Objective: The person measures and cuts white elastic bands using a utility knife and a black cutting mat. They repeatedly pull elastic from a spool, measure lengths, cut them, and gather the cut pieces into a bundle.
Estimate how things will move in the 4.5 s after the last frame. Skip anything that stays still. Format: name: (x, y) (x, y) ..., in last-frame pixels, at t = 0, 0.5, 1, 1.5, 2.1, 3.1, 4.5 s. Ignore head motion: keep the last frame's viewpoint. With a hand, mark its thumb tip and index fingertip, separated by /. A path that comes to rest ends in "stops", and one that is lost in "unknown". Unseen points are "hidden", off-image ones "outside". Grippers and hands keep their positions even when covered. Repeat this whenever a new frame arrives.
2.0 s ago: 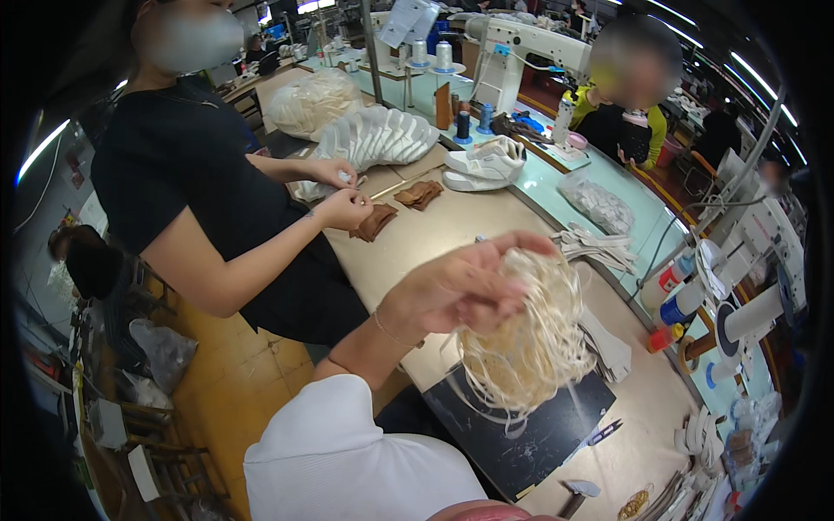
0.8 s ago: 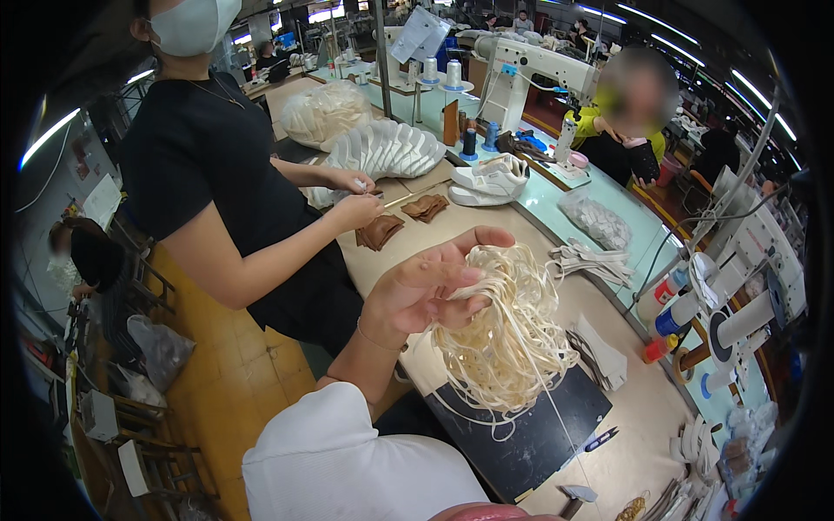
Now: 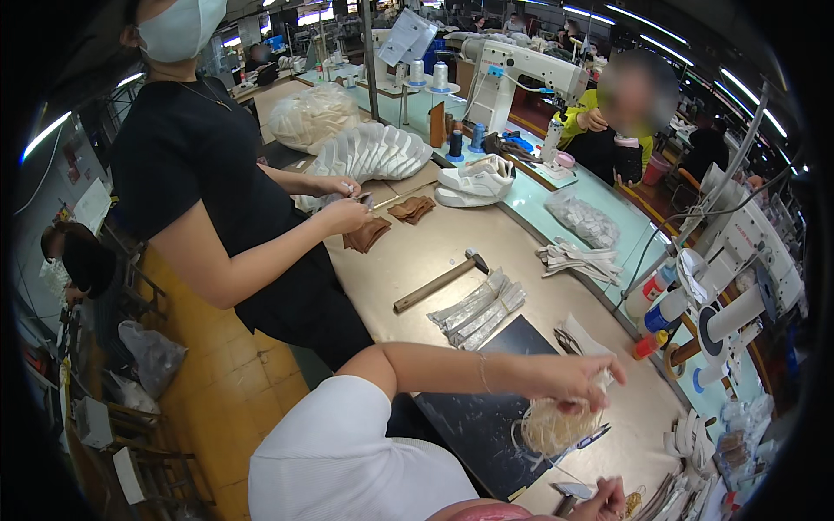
bundle of white elastic band: (560, 419) (541, 444) (551, 427) (521, 405) (532, 384) (449, 256) (455, 277)
left hand: (610, 402)/(621, 383) (606, 408)/(610, 412) (564, 406)/(588, 390) (518, 358)/(547, 335) (542, 326)/(562, 303) (426, 212)/(441, 177) (452, 223)/(465, 175)
right hand: (605, 481)/(612, 478) (581, 419)/(590, 413) (572, 468)/(584, 453) outside (612, 505)/(606, 502) outside outside

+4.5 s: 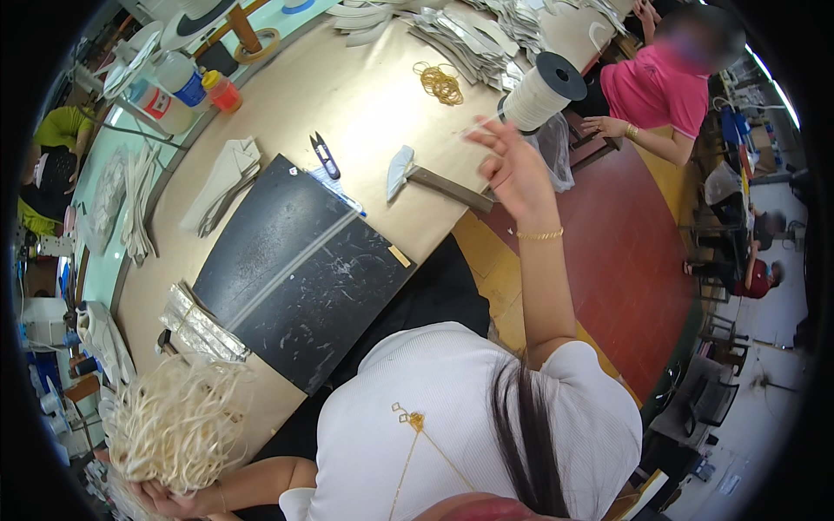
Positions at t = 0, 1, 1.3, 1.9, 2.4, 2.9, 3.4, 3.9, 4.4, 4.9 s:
bundle of white elastic band: (179, 421) (342, 318) (238, 348) (129, 436) (338, 296) (217, 349) (153, 443) (358, 268) (192, 402) (129, 438)
left hand: (141, 460)/(103, 447) (365, 283)/(364, 225) (143, 368)/(122, 311) (130, 508)/(110, 492) (323, 235)/(324, 180) (156, 363)/(107, 287) (151, 455)/(120, 428) (370, 188)/(382, 171) (148, 417)/(108, 384) unknown
right hand: (504, 128)/(474, 126) (286, 439)/(274, 429) (342, 412)/(330, 396) (501, 103)/(484, 106) (275, 451)/(266, 435) (366, 424)/(341, 402) (543, 105)/(525, 95) (296, 394)/(274, 383) (470, 140)/(435, 150) (481, 105)/(466, 108)

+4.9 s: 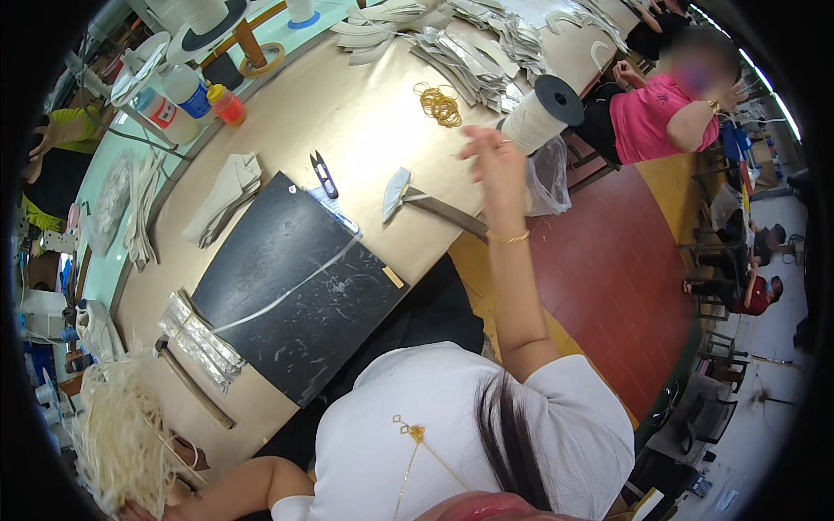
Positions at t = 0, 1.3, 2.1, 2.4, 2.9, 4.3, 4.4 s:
bundle of white elastic band: (124, 436) (144, 461) (284, 345) (209, 379) (198, 343) (186, 323) (179, 326)
dark blue thread snips: (323, 175) (323, 175) (323, 175) (323, 175) (336, 162) (291, 228) (323, 173)
right hand: (477, 128)/(463, 130) (510, 120)/(495, 120) (355, 447)/(352, 427) (358, 213)/(364, 213) (338, 162)/(340, 149) (275, 230)/(265, 205) (311, 181)/(314, 158)

